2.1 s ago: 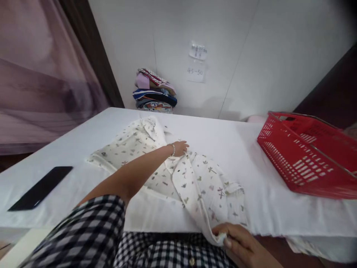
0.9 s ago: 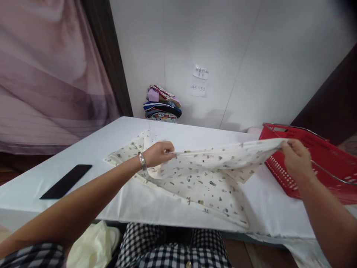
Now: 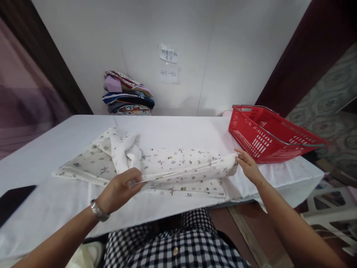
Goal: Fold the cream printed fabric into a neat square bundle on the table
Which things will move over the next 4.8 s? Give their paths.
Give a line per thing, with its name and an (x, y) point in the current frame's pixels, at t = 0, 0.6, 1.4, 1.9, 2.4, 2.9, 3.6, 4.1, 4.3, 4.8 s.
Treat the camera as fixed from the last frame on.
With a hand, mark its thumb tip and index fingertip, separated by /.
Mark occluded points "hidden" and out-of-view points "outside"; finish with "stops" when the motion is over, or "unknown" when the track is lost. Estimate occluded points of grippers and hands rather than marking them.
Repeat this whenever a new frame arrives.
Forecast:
cream printed fabric: (156, 167) (156, 166) (160, 167) (153, 167) (157, 174) (161, 173) (164, 174) (163, 174) (163, 174) (158, 175)
left hand: (144, 182)/(139, 184) (144, 184)/(147, 182) (163, 176)/(163, 178) (176, 187)/(173, 184) (127, 170)/(130, 169) (128, 163)/(129, 159) (143, 174)/(147, 169) (140, 167)/(143, 159) (140, 166)/(144, 163) (137, 163)/(138, 163)

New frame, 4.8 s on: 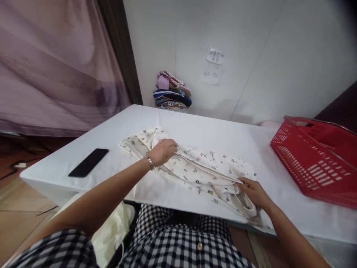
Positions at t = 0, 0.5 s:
left hand: (176, 152)/(176, 153) (165, 144)/(165, 146)

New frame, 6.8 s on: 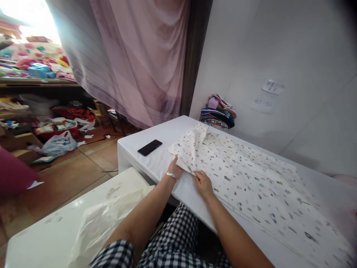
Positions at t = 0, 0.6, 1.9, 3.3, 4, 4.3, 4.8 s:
cream printed fabric: (245, 179) (238, 173) (238, 169) (241, 169) (240, 167) (240, 167) (235, 169)
left hand: (178, 156)/(184, 158) (190, 165)/(192, 167) (179, 149)/(178, 150) (187, 161)/(192, 155) (187, 162)/(192, 156) (190, 163)/(192, 157) (157, 146)/(157, 150)
right hand: (196, 177)/(191, 173) (193, 180)/(189, 178) (197, 159)/(199, 156) (193, 159)/(194, 156) (193, 157)/(193, 157) (192, 157)/(191, 156) (192, 158)/(190, 157)

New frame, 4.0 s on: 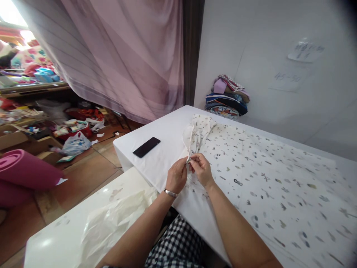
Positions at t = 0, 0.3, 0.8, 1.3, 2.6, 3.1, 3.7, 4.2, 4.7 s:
cream printed fabric: (257, 175) (256, 175) (248, 172) (243, 165) (198, 146) (194, 147) (199, 146) (197, 147) (203, 157)
left hand: (185, 166)/(191, 158) (189, 167)/(191, 159) (151, 146)/(151, 151) (198, 180)/(200, 180) (144, 144)/(145, 144) (141, 148)/(142, 150) (177, 160)/(179, 167) (167, 157)/(173, 160) unknown
right hand: (191, 161)/(191, 160) (190, 161)/(189, 160) (192, 161)/(189, 159) (217, 152)/(216, 151) (204, 101)/(204, 101) (190, 113)/(192, 110) (185, 119)/(190, 122) (187, 123)/(183, 123) (181, 120)/(180, 120)

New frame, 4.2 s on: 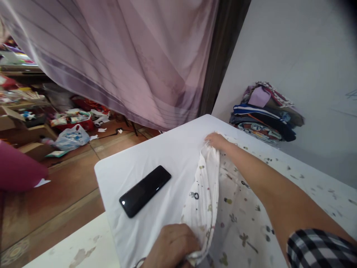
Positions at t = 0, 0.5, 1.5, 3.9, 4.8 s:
cream printed fabric: (243, 208) (235, 207) (235, 203) (291, 228) outside
right hand: (211, 143)/(205, 140) (204, 137)/(202, 137) (214, 139)/(217, 137) outside/(263, 235) outside

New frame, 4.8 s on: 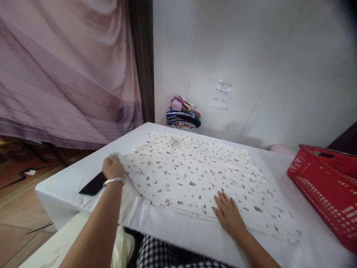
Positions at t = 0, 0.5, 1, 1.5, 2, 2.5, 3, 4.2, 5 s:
cream printed fabric: (201, 173) (222, 175) (226, 176) (228, 176) (228, 177) (232, 178) (230, 178) (236, 179) (235, 179)
left hand: (124, 153)/(124, 157) (234, 196)/(235, 194) (232, 202)/(234, 197) (225, 194)/(230, 188) (231, 196)/(233, 193) (237, 197)/(238, 199) (230, 204)/(234, 195) (197, 205)/(204, 199) (199, 199)/(202, 192)
right hand: (214, 209)/(213, 198) (241, 186)/(231, 186) (234, 190)/(233, 189) (237, 189)/(234, 184) (240, 189)/(237, 194) (244, 188)/(239, 195) (239, 190)/(239, 197) (294, 215)/(298, 219) (306, 226)/(306, 231)

